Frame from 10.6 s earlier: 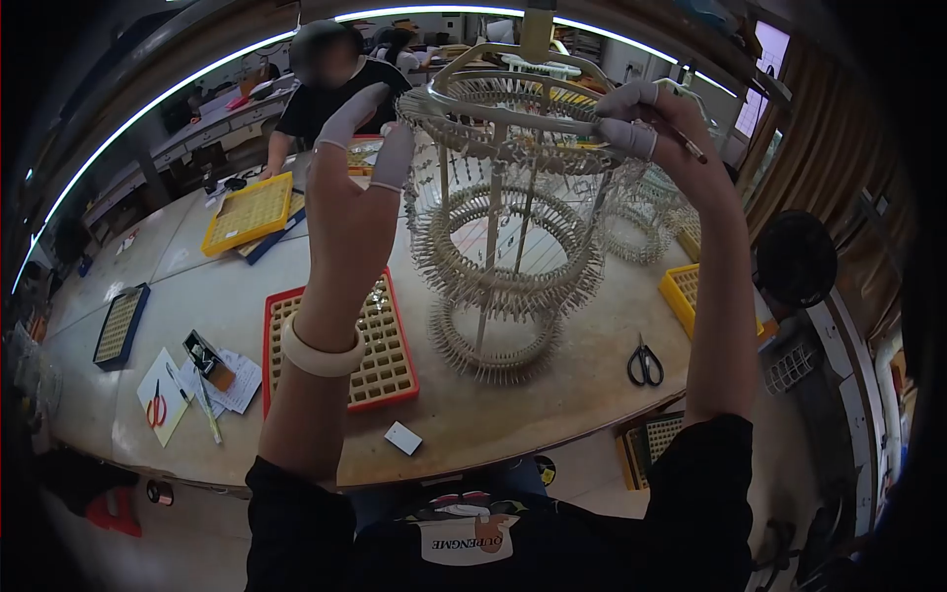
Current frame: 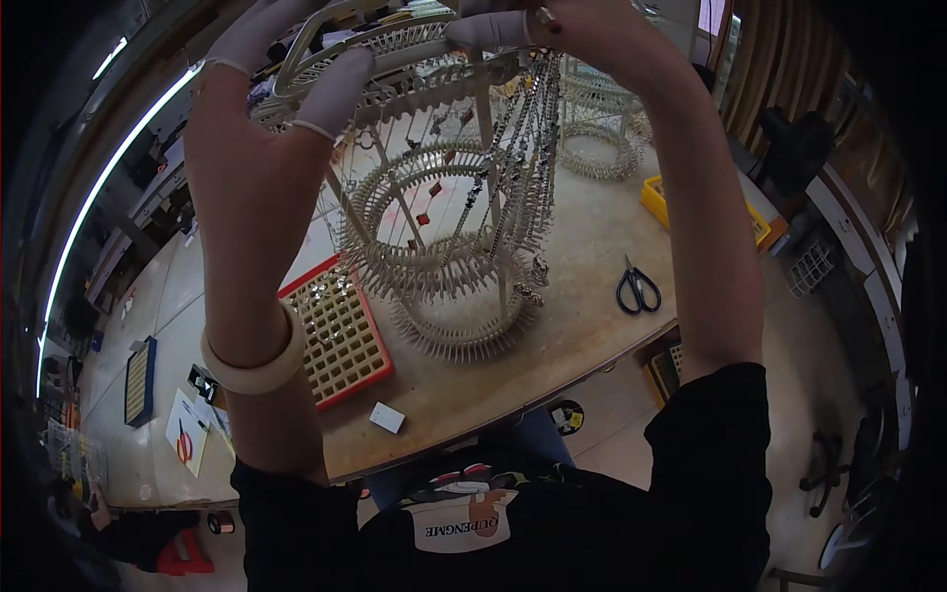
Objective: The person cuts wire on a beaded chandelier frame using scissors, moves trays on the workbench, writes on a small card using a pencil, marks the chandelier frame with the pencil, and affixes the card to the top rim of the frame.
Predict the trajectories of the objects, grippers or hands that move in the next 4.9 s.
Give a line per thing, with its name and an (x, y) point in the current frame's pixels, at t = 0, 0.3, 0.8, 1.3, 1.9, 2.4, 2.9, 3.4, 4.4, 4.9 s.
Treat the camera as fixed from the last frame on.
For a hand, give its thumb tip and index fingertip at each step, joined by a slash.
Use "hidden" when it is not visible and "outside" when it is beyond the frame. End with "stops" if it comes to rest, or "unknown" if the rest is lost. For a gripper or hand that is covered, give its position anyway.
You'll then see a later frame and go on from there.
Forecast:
round spiked metal chandelier frame: (436, 200) (424, 193) (404, 183) (386, 173) (360, 161) (356, 170) (335, 181) (321, 194) (392, 169) (405, 158)
red pencil: hidden hidden hidden outside (470, 15) (457, 16) (398, 36) (381, 41) (579, 27) (604, 21)
left hand: (328, 74)/(293, 9) (280, 96)/(241, 42) (258, 194)/(251, 167) (321, 220)/(323, 135) (401, 212)/(345, 120) (343, 206)/(286, 126) (335, 205)/(293, 134) (331, 197)/(297, 134) (442, 263)/(403, 164) (420, 251)/(391, 174)

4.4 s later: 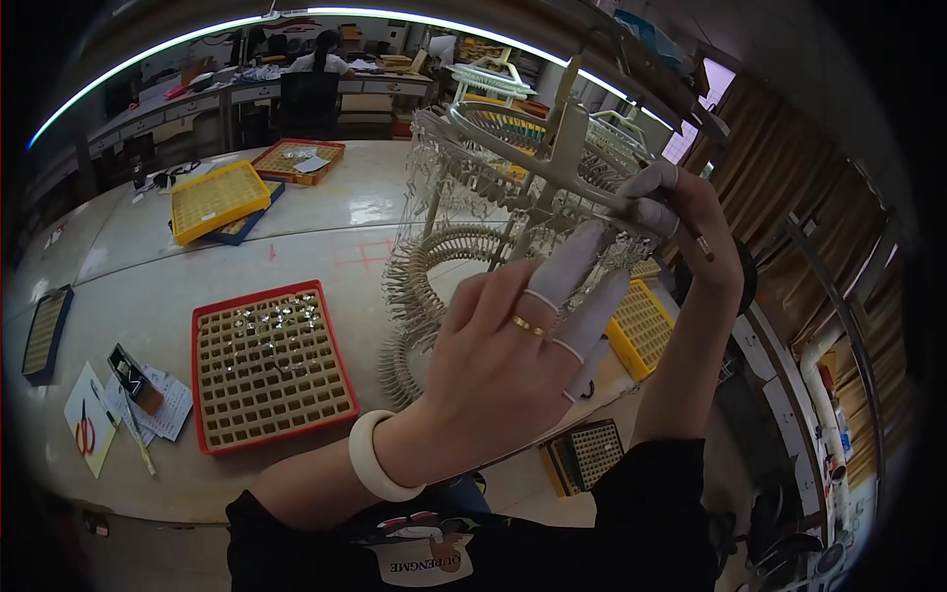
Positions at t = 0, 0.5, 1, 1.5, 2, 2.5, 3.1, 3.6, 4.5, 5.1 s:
round spiked metal chandelier frame: (511, 249) (514, 244) (527, 243) (533, 249) (534, 250) (536, 247) (540, 251) (539, 255) (533, 251) (523, 252)
red pencil: (690, 229) (697, 227) (700, 218) (701, 215) (706, 214) (710, 217) (710, 218) (692, 178) stops
left hand: (570, 342)/(606, 277) (559, 329)/(584, 276) (591, 333)/(613, 290) (613, 353)/(635, 310) (608, 337)/(627, 279) (610, 338)/(630, 281) (617, 342)/(633, 288) (611, 364)/(631, 303) (598, 345)/(607, 271) (604, 379)/(617, 309)
right hand: (635, 207)/(629, 199) (649, 211)/(640, 200) (664, 213)/(656, 201) (678, 228)/(661, 204) (682, 224)/(668, 202) (688, 228)/(670, 206) (689, 226)/(672, 209) (651, 165)/(638, 161) (637, 164)/(627, 156) (638, 162)/(614, 147)

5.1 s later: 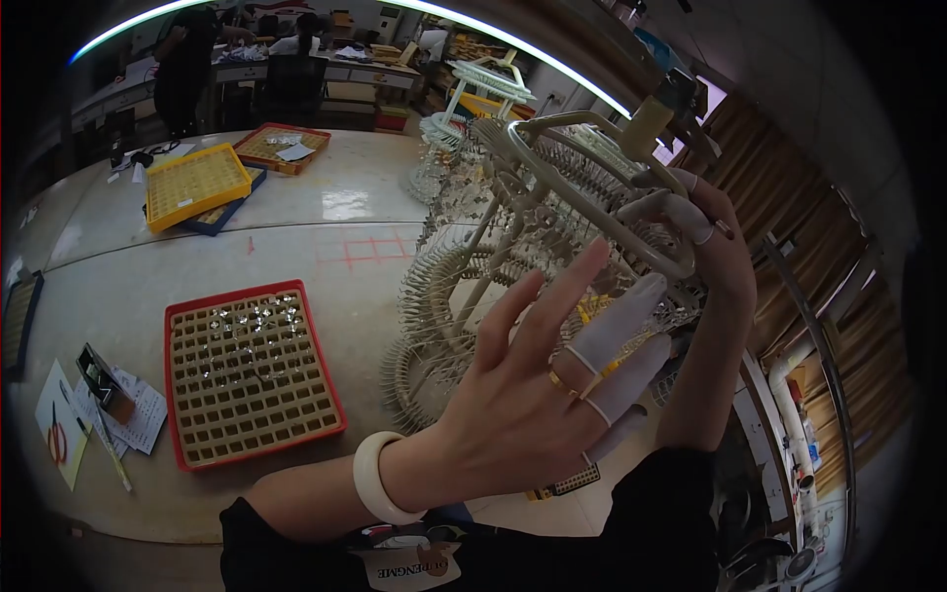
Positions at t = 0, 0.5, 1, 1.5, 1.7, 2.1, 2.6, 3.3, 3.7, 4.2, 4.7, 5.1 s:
round spiked metal chandelier frame: (525, 266) (523, 263) (520, 261) (541, 289) (520, 277) (513, 274) (496, 289) stops
red pencil: (713, 222) (714, 223) (712, 214) (709, 208) (701, 187) (594, 305) (398, 467) (353, 446) (361, 454) (359, 455) (366, 442) (369, 437)
left hand: (633, 413)/(652, 349) (614, 403)/(628, 342) (609, 398)/(633, 322) (482, 269)/(488, 145) (335, 301)/(327, 200) (306, 477)/(305, 450) (353, 521)/(332, 486) (355, 525)/(333, 488) (356, 523)/(332, 487) (352, 520)/(333, 486) (358, 524)/(329, 483) (327, 489)/(316, 452)
right hand: (671, 199)/(640, 176) (671, 203)/(638, 176) (671, 202)/(641, 172) (662, 201)/(640, 167) (651, 179)/(630, 160) (609, 235)/(591, 207) (356, 484)/(341, 468) (316, 452)/(340, 451) (323, 456)/(345, 460) (324, 457)/(345, 459) (332, 437)/(356, 448) (375, 433)/(401, 437)

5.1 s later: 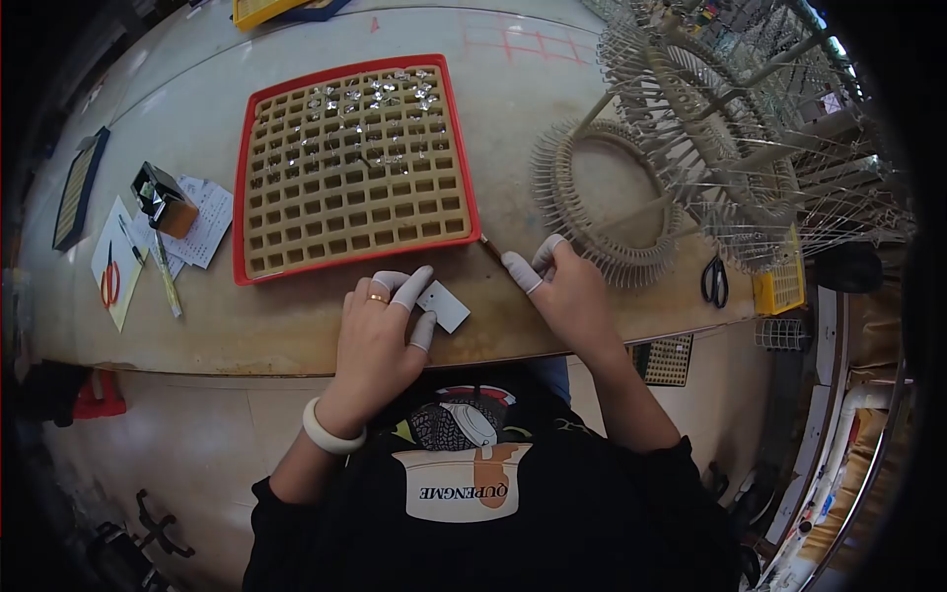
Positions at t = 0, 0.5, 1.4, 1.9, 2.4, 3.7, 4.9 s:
round spiked metal chandelier frame: (710, 133) (710, 133) (710, 133) (710, 133) (710, 133) (722, 121) (738, 150)
small white card: (444, 306) (433, 306) (426, 287) (429, 275) (450, 312) hidden hidden
stack of small white cards: (444, 308) (433, 315) (419, 293) (283, 299) (205, 309) stops
left hand: (427, 322)/(426, 271) (420, 325)/(408, 292) (418, 323)/(410, 312) (276, 316)/(265, 307) (397, 354)/(396, 317) unknown
right hand: (512, 259)/(542, 272) (445, 322)/(442, 287) (439, 321)/(433, 289) (432, 288)/(426, 281) (475, 317)/(471, 327) unknown

